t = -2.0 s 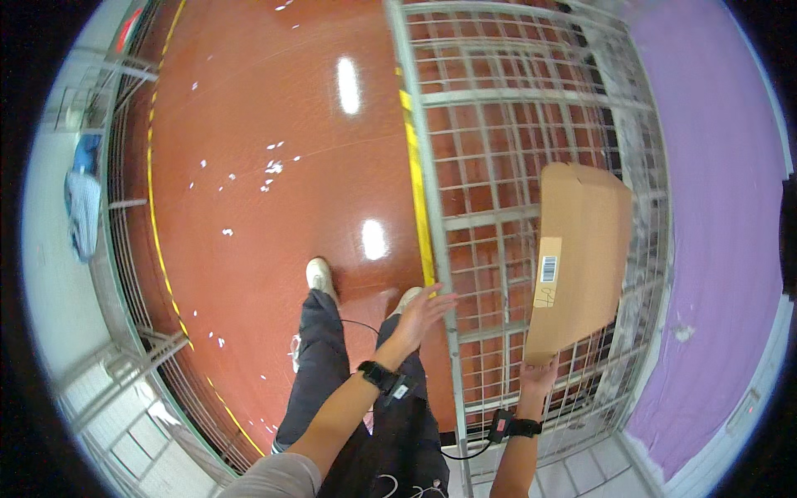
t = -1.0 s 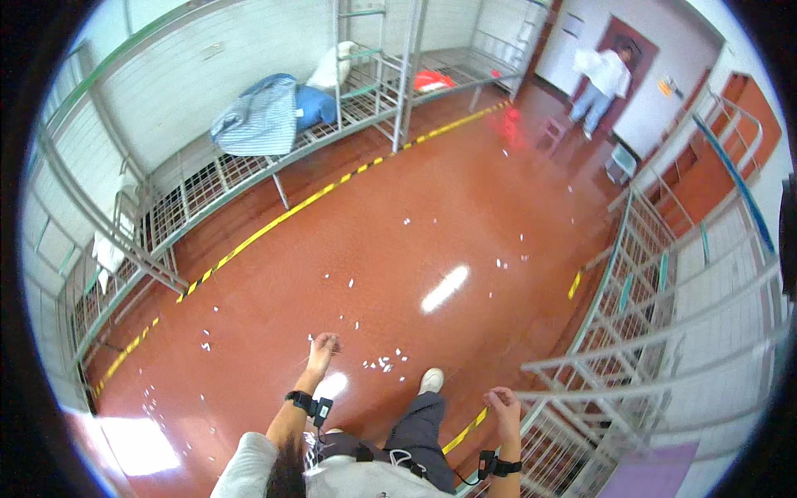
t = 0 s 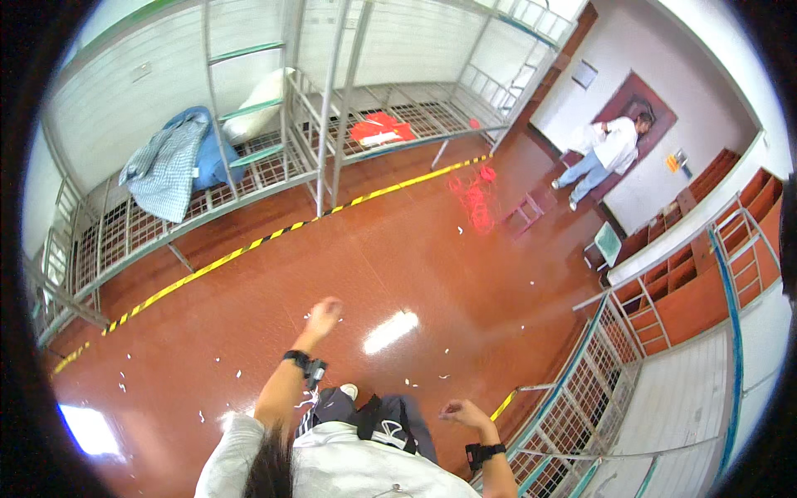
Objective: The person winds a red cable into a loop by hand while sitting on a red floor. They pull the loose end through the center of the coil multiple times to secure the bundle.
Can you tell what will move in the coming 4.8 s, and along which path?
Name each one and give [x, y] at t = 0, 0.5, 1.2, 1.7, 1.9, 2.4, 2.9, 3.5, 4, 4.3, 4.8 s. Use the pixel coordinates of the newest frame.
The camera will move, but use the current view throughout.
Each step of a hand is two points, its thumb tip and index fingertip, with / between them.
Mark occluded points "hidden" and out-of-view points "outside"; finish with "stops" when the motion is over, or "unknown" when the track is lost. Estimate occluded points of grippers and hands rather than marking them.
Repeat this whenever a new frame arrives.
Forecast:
left hand: [337, 312]/[338, 307] [397, 298]/[399, 297] [501, 237]/[498, 238] [530, 227]/[527, 230] [548, 235]/[547, 238] [567, 217]/[567, 220] [580, 215]/[581, 217] [583, 208]/[584, 209] [572, 213]/[574, 215] [550, 232]/[553, 234] [480, 163]/[476, 165]
right hand: [442, 416]/[443, 414] [487, 329]/[483, 338] [562, 256]/[557, 259] [586, 239]/[583, 242] [597, 240]/[596, 242] [599, 203]/[597, 205] [585, 174]/[584, 176] [564, 149]/[562, 151] [566, 166]/[565, 172] [552, 169]/[552, 173] [520, 147]/[518, 147]

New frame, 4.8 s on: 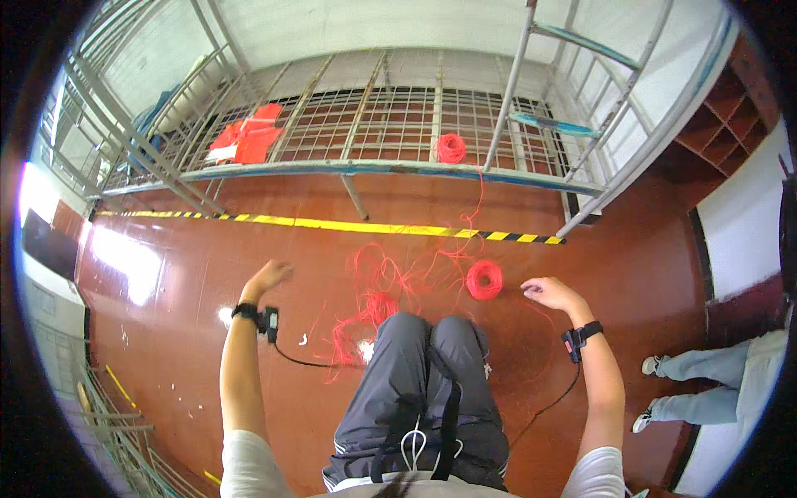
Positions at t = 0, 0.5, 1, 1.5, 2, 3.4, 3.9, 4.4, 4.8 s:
coil of red cable: [451, 148] [451, 148] [435, 145] [405, 220] [352, 354] [329, 321] [336, 335] [290, 321] [213, 316]
left hand: [288, 270]/[290, 269] [428, 155]/[415, 143] [431, 143]/[413, 136] [403, 219]/[400, 199] [358, 365]/[331, 312] [309, 319]/[311, 313] [318, 332]/[319, 327] [280, 323]/[278, 314] [219, 316]/[213, 295]
right hand: [527, 289]/[525, 283] [471, 300]/[468, 292] [479, 295]/[476, 294] [427, 248]/[438, 210] [360, 352]/[322, 317] [492, 441]/[482, 437] outside [614, 316]/[612, 308] [306, 297]/[280, 254]

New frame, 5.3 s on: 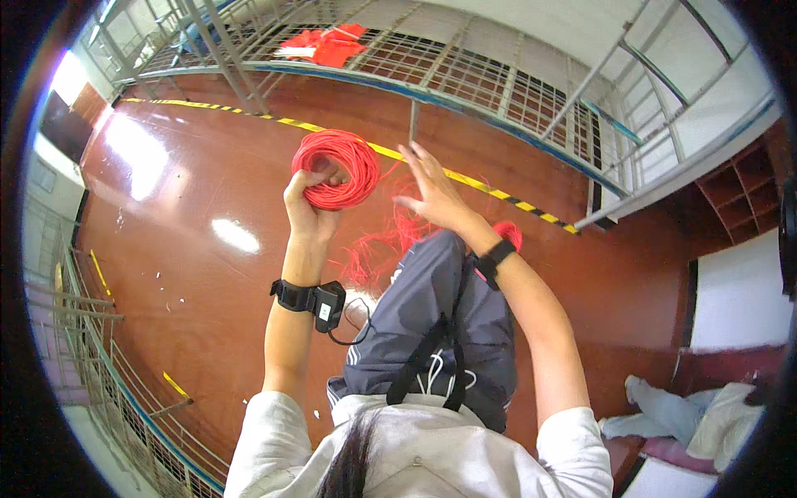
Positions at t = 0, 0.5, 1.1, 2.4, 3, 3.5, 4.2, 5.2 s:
coil of red cable: [335, 169] [339, 194] [361, 235] [402, 191] [383, 178] [392, 175] [367, 211] [425, 180]
left hand: [314, 175]/[316, 157] [322, 198]/[329, 177] [353, 239]/[360, 219] [393, 190]/[393, 183] [379, 179]/[382, 162] [379, 184]/[386, 146] [369, 208]/[382, 182] [410, 176]/[427, 125]
right hand: [397, 187]/[400, 154] [505, 306]/[506, 278] [521, 469]/[523, 479] [533, 408]/[521, 422] [534, 263]/[545, 283] [407, 188]/[397, 124] [382, 210]/[367, 179] [426, 162]/[418, 144]

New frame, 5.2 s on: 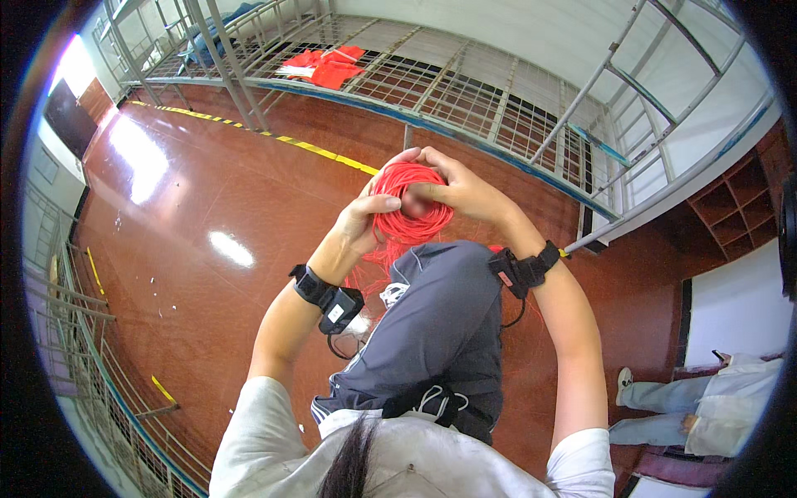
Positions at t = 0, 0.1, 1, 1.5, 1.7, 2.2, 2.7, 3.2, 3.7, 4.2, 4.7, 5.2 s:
coil of red cable: [411, 203] [413, 198] [334, 167] [349, 202] [360, 216] [385, 231] [322, 203] [296, 208] [331, 197] [340, 251] [355, 240] [324, 207]
left hand: [396, 198]/[416, 151] [395, 192]/[413, 149] [316, 140]/[313, 128] [344, 188]/[341, 158] [339, 209]/[346, 180] [411, 244]/[404, 220] [346, 199]/[326, 180] [293, 188]/[280, 167] [312, 190]/[312, 158] [297, 262]/[303, 204] [370, 258]/[373, 233] [344, 205]/[322, 180]
right hand: [411, 187]/[406, 169] [411, 182]/[405, 165] [374, 242]/[361, 227] [388, 217]/[381, 183] [438, 152]/[424, 176] [409, 189]/[407, 186] [342, 212]/[324, 208] [326, 245]/[312, 233] [371, 231]/[363, 230] [401, 223]/[441, 210] [377, 189]/[391, 183] [343, 198]/[334, 193]

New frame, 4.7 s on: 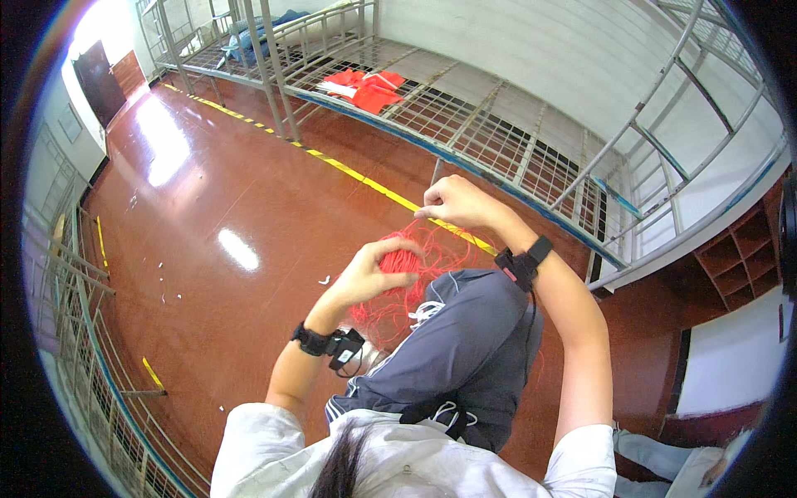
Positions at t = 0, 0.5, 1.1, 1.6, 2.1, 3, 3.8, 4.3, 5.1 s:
coil of red cable: [398, 261] [376, 227] [367, 225] [368, 259] [386, 271] [370, 259] [276, 233] [324, 280] [298, 275]
left hand: [415, 280]/[419, 257] [395, 229]/[376, 203] [351, 209]/[342, 191] [364, 258]/[366, 217] [381, 278]/[386, 227] [366, 261]/[369, 240] [272, 234]/[267, 226] [315, 288]/[318, 276] [288, 285]/[289, 275]
right hand: [423, 219]/[434, 214] [398, 222]/[388, 217] [385, 245]/[376, 235] [396, 277]/[395, 267] [397, 274]/[382, 246] [402, 245]/[414, 245] [367, 284]/[372, 286] [392, 253]/[394, 253] [396, 281]/[390, 282]

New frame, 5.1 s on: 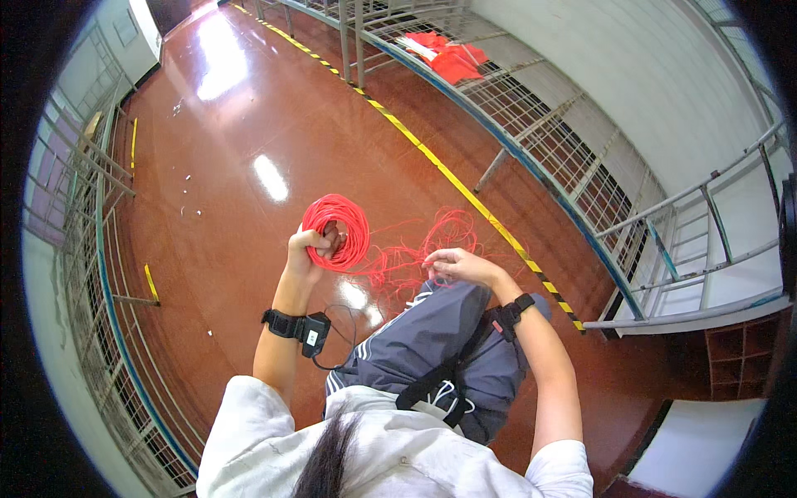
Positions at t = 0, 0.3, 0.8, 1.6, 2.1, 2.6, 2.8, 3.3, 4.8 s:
coil of red cable: [335, 232] [334, 235] [319, 231] [331, 227] [333, 241] [333, 213] [345, 214] [404, 276] [413, 228]
left hand: [322, 242]/[326, 231] [325, 239]/[324, 233] [309, 227]/[307, 226] [320, 219]/[318, 216] [323, 233]/[323, 233] [318, 205]/[320, 198] [334, 212]/[331, 211] [401, 292]/[408, 274] [398, 203]/[407, 205]
right hand: [435, 266]/[427, 264] [435, 274]/[433, 266] [439, 261]/[441, 256] [448, 245]/[446, 255] [453, 256]/[455, 256] [468, 263]/[462, 253] [482, 253]/[471, 239] [480, 235]/[477, 227] [430, 266]/[425, 260]

